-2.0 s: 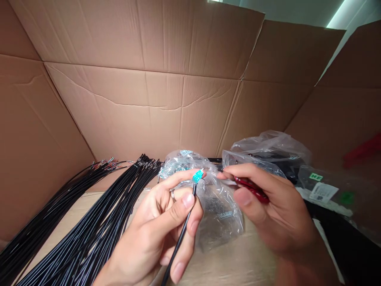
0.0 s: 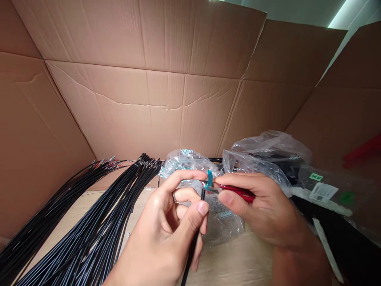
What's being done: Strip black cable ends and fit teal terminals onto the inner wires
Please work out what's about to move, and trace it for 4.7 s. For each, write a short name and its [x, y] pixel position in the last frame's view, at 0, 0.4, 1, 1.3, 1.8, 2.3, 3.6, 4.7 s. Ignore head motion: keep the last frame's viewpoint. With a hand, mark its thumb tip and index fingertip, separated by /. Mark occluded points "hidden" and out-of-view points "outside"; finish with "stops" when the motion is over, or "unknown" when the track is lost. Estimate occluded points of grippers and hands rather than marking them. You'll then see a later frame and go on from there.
red thread snips: [233, 192] [234, 192] [233, 188] [235, 173] [218, 274] [212, 202] [251, 188] [240, 195]
black cable: [193, 248] [193, 250] [190, 248] [175, 244] [156, 256] [134, 255] [191, 261] [182, 268]
teal and silver foil scrap: [210, 178] [211, 179] [207, 239] outside outside hidden hidden hidden
left hand: [212, 197]/[203, 177] [212, 200]/[204, 178] [209, 196]/[202, 175] [193, 186]/[189, 167] [174, 178]/[171, 174] [149, 170]/[147, 177] [221, 209]/[219, 239] [218, 208]/[207, 246]
right hand: [215, 192]/[217, 201] [216, 195]/[214, 199] [218, 191]/[214, 196] [226, 177]/[220, 186] outside [194, 204]/[196, 212] [223, 187]/[220, 197] [208, 199]/[212, 210]

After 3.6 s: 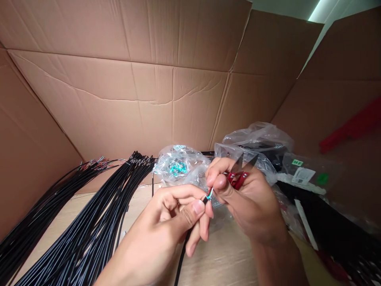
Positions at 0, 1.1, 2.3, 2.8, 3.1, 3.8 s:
red thread snips: [238, 176] [228, 183] [225, 185] [226, 185] [236, 177] [235, 246]
black cable: [183, 250] [176, 258] [169, 261] [172, 269] [169, 264] [208, 238]
left hand: [211, 199]/[211, 227] [208, 198]/[199, 235] [203, 192]/[194, 227] [209, 202]/[206, 220] [206, 197]/[195, 226] [179, 184]/[190, 194]
right hand: [212, 178]/[210, 187] [199, 190]/[203, 200] [198, 184]/[204, 199] [199, 195]/[198, 194] [206, 173]/[207, 180] [200, 239]/[207, 251]

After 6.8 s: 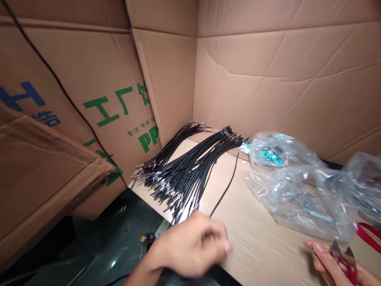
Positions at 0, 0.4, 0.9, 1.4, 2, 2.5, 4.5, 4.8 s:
red thread snips: hidden hidden hidden outside [307, 227] [311, 180] hidden outside
black cable: hidden hidden hidden hidden [184, 151] [294, 198] [358, 135] outside
left hand: [220, 247]/[214, 255] [173, 262]/[169, 260] unknown

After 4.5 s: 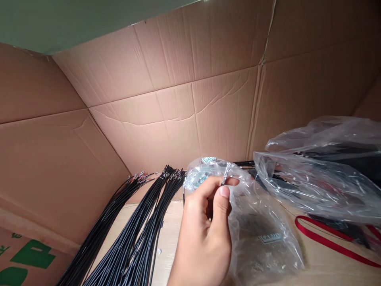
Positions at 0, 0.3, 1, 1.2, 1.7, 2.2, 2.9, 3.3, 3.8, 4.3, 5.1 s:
red thread snips: hidden outside [345, 205] [339, 217] [330, 200] [363, 218] [320, 188] [320, 194] [359, 214] [312, 207] [305, 215]
black cable: [223, 184] [259, 199] [260, 194] [253, 191] [252, 191] [247, 191] [266, 268] [265, 257] [256, 195] [242, 188] [238, 193]
left hand: [230, 189]/[230, 184] [269, 203]/[267, 218] [272, 196]/[273, 220] [267, 193]/[275, 217] [262, 191]/[265, 213] [253, 187]/[251, 196] [279, 212]/[276, 222] [284, 214]/[276, 230] [256, 200]/[265, 214] [251, 186]/[245, 193] [238, 187]/[231, 194]

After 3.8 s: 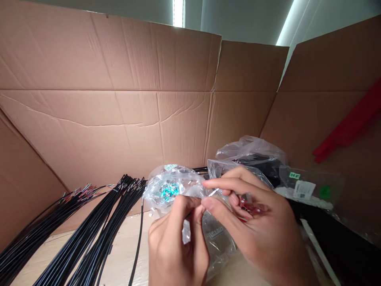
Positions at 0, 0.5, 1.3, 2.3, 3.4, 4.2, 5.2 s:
red thread snips: [252, 207] [232, 206] [230, 213] [228, 207] [234, 192] [236, 205] [233, 200]
black cable: [201, 202] [191, 197] [188, 202] [190, 199] [209, 211] [198, 199] [184, 210]
left hand: [201, 206]/[207, 218] [196, 194]/[194, 201] [187, 196]/[183, 204] [187, 195]/[191, 214] [209, 204]/[193, 208] [198, 199]/[199, 215] [204, 199]/[203, 203]
right hand: [209, 197]/[205, 194] [200, 199]/[196, 205] [202, 200]/[201, 211] [198, 197]/[198, 204] [230, 180]/[213, 185] [202, 196]/[205, 206] [197, 194]/[196, 198]

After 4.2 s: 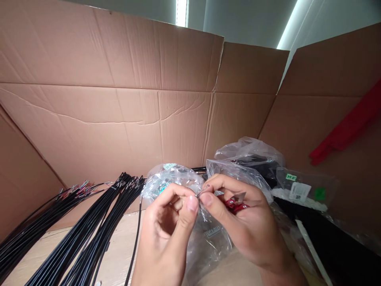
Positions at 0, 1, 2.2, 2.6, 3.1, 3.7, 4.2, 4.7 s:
red thread snips: [235, 203] [232, 198] [228, 219] [227, 222] [226, 210] [232, 205] [225, 211] [218, 201]
black cable: [198, 197] [183, 207] [189, 198] [191, 204] [184, 264] [191, 261] [194, 257] [195, 259]
left hand: [197, 197]/[198, 212] [204, 197]/[202, 201] [194, 198]/[198, 196] [195, 203]/[194, 195] [199, 216]/[201, 209] [189, 197]/[192, 201] [191, 196]/[189, 215] [195, 194]/[196, 208]
right hand: [202, 194]/[204, 204] [197, 192]/[196, 196] [199, 200]/[196, 210] [197, 206]/[197, 219] [192, 210]/[193, 222] [199, 203]/[196, 195] [197, 198]/[192, 204] [197, 196]/[198, 204]

